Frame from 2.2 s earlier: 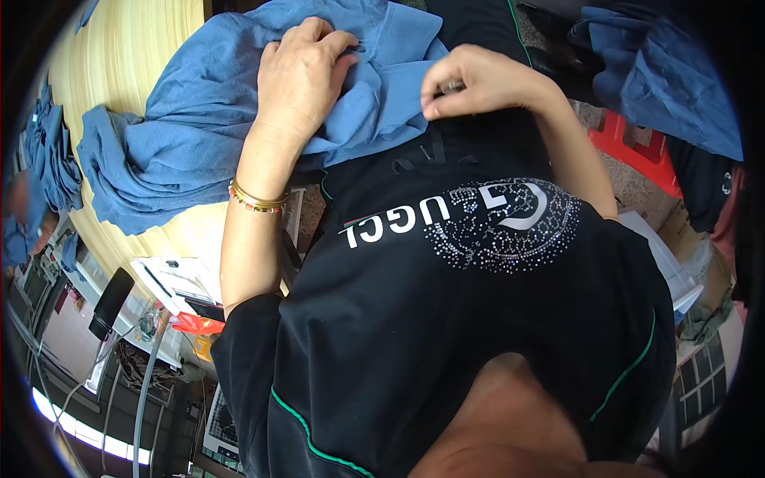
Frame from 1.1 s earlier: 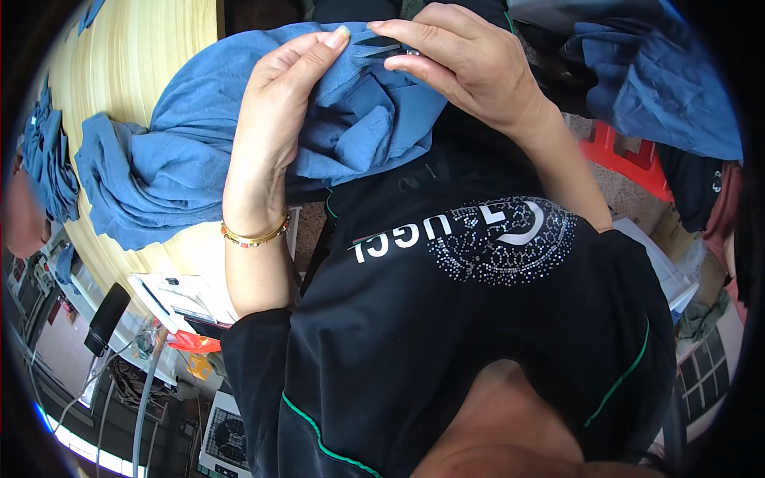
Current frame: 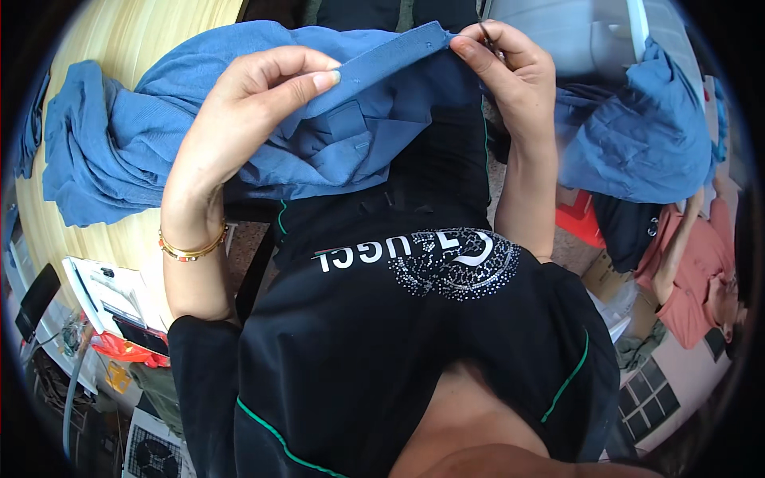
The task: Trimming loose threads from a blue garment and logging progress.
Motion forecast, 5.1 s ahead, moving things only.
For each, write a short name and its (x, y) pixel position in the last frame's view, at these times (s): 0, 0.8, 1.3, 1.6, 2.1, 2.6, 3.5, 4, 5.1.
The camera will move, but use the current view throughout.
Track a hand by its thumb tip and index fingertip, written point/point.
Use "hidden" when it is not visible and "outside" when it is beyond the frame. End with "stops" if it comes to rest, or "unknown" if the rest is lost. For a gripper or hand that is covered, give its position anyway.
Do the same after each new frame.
metal thread snips: (490, 42) (382, 62) (438, 8) (386, 16) (328, 68) (360, 58) hidden hidden (419, 79)
blue shirt: (275, 125) (233, 133) (238, 122) (265, 116) (276, 126) (289, 124) (271, 61) outside hidden
blue shirt: hidden hidden hidden hidden hidden hidden (182, 173) (182, 173) (223, 86)
left hand: (333, 80)/(342, 74) (319, 64)/(340, 60) (302, 70)/(302, 52) (264, 62)/(275, 26) (268, 69)/(275, 24) (273, 65)/(286, 23) outside outside (353, 67)/(355, 54)
right hand: (455, 49)/(450, 41) (375, 81)/(360, 42) (388, 15)/(395, 22) (360, 28)/outside (330, 83)/(321, 48) (354, 75)/(348, 38) (482, 17)/outside (450, 36)/(450, 14) (363, 138)/(405, 47)

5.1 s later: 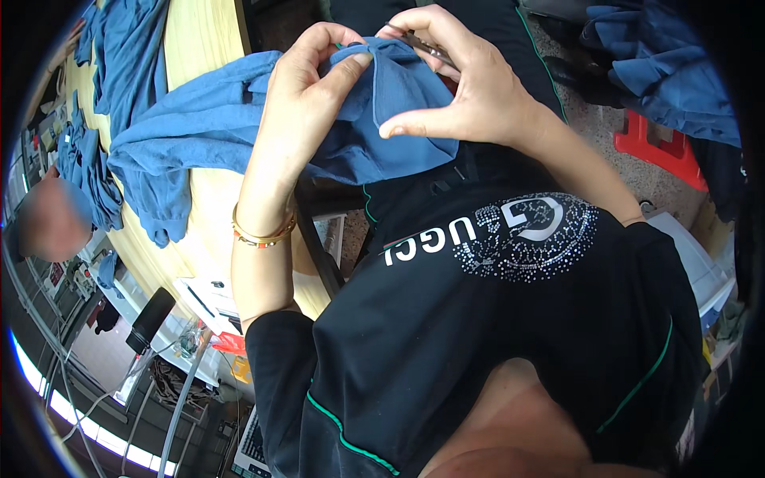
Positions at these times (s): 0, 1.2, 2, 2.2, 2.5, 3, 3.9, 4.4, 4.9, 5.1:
metal thread snips: (427, 49) (404, 43) outside outside (382, 41) (370, 33) (333, 22) (311, 42) outside outside
blue shirt: (251, 125) (248, 123) (317, 124) (319, 121) (322, 121) (325, 125) (312, 117) (306, 116) (274, 109) (115, 91)
left hand: (367, 58)/(364, 45) (349, 29)/(369, 32) (321, 65)/(343, 51) (315, 65)/(335, 58) (310, 55)/(331, 56) (314, 51)/(336, 50) (256, 56)/(278, 48) (265, 64)/(286, 58) (237, 96)/(251, 62) unknown
right hand: (396, 127)/(397, 23) (405, 51)/(386, 18) (429, 28)/(437, 23) (417, 19)/(412, 2) (381, 61)/(339, 25) (368, 52)/(336, 26) (330, 43)/(287, 14) (322, 50)/(287, 36) outside outside

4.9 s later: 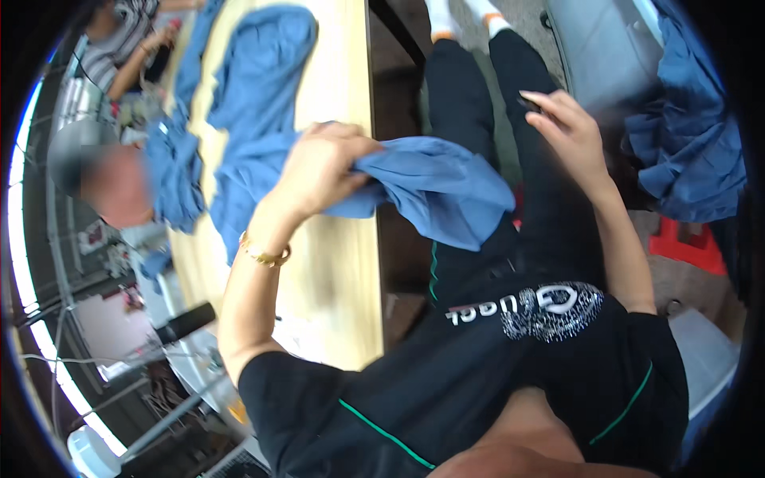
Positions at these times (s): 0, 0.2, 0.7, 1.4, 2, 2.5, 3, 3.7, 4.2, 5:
metal thread snips: (532, 106) (548, 102) (551, 138) (735, 205) hidden hidden hidden hidden hidden hidden
blue shirt: (359, 185) (221, 115) (236, 88) (220, 109) stops
bundle of blue shirts: (687, 131) (687, 131) (687, 131) (687, 131) (707, 126) (725, 184) (548, 476) (399, 363) (200, 414) (278, 258)
left hand: (349, 171)/(366, 148) (177, 47)/(172, 35) (269, 115)/(253, 103) (656, 112)/(628, 54) unknown
right hand: (532, 118)/(526, 94) (545, 115)/(543, 92) (529, 144)/(531, 120) unknown

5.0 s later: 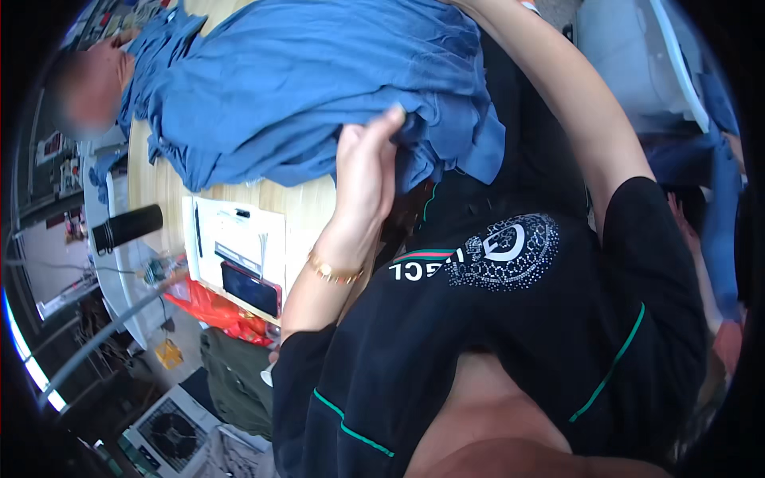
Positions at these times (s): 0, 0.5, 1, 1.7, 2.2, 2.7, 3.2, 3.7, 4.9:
metal thread snips: hidden hidden (642, 56) (574, 31) (555, 12) outside outside outside outside
bundle of blue shirts: (323, 96) (436, 74) stops
blue shirt: hidden (403, 48) (495, 5) outside outside outside outside (278, 23) outside
left hand: (393, 106)/(397, 92) (391, 51)/(406, 7) outside (497, 51)/(480, 6) outside outside outside outside outside
right hand: outside (524, 95)/(522, 66) (596, 73)/(591, 67) (546, 34)/outside outside (522, 1)/outside outside outside outside

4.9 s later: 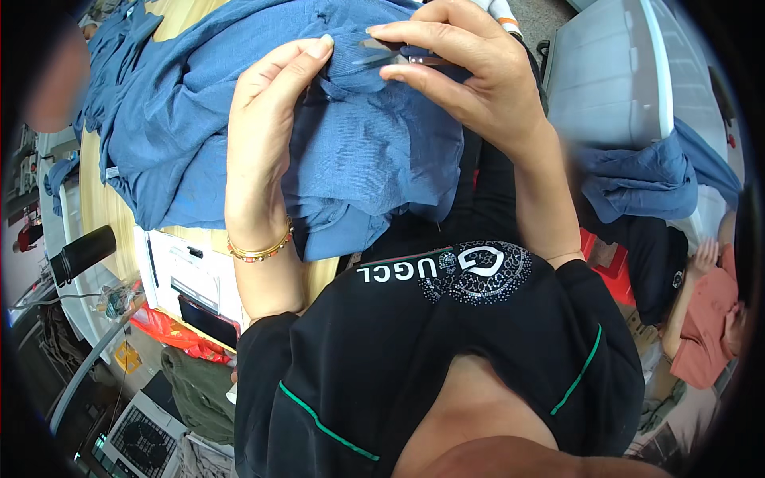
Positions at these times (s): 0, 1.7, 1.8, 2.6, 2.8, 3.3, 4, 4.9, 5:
metal thread snips: (404, 54) (388, 33) (376, 43) (527, 47) (558, 55) (518, 100) (484, 138) hidden hidden
blue shirt: (215, 96) (186, 108) (187, 107) (208, 86) (302, 24) outside outside stops
blue shirt: hidden hidden hidden hidden hidden hidden (314, 121) (287, 79) (285, 79)
left hand: (316, 50)/(335, 43) (305, 43)/(321, 37) (304, 44)/(321, 37) (333, 40)/(334, 31) (333, 48)/(329, 20) unknown
right hand: (392, 59)/(384, 17) (385, 54)/(372, 9) (379, 55)/(367, 14) (398, 26)/(392, 2) (513, 28)/(517, 1) (567, 81)/(574, 65) (454, 158)/(458, 147) (430, 106)/(432, 105) (435, 81)/(439, 91)

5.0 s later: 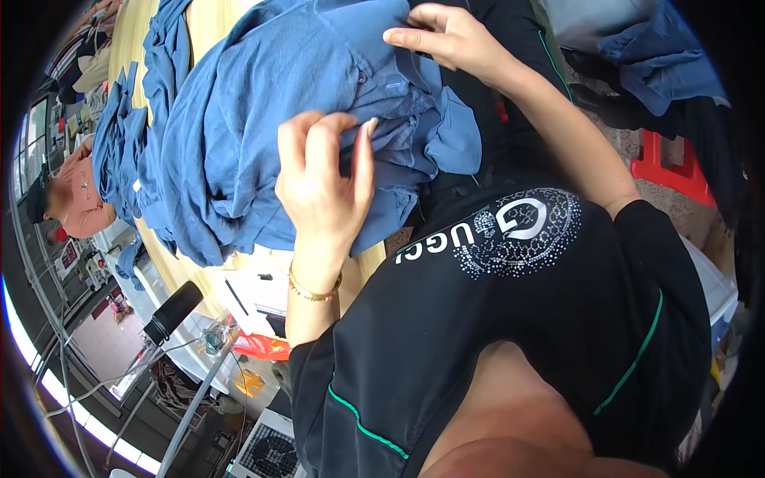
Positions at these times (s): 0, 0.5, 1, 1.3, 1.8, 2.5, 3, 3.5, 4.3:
metal thread snips: hidden hidden hidden hidden (329, 141) (385, 148) (447, 109) (464, 77) hidden
blue shirt: (275, 102) (324, 63) (284, 81) (288, 122) (282, 118) stops
left hand: (368, 128)/(350, 122) (247, 135)/(229, 123) (318, 123)/(317, 69) (412, 121)/(397, 85) (390, 184)/(389, 156) (399, 173)/(406, 162) (452, 124)/(451, 104) (478, 119)/(469, 106) (430, 157)/(414, 114)
right hand: (390, 40)/(405, 46) outside outside outside (308, 193)/(309, 173) (201, 290)/(196, 281) (234, 286)/(227, 280) (235, 281)/(231, 274) (223, 311)/(225, 311)

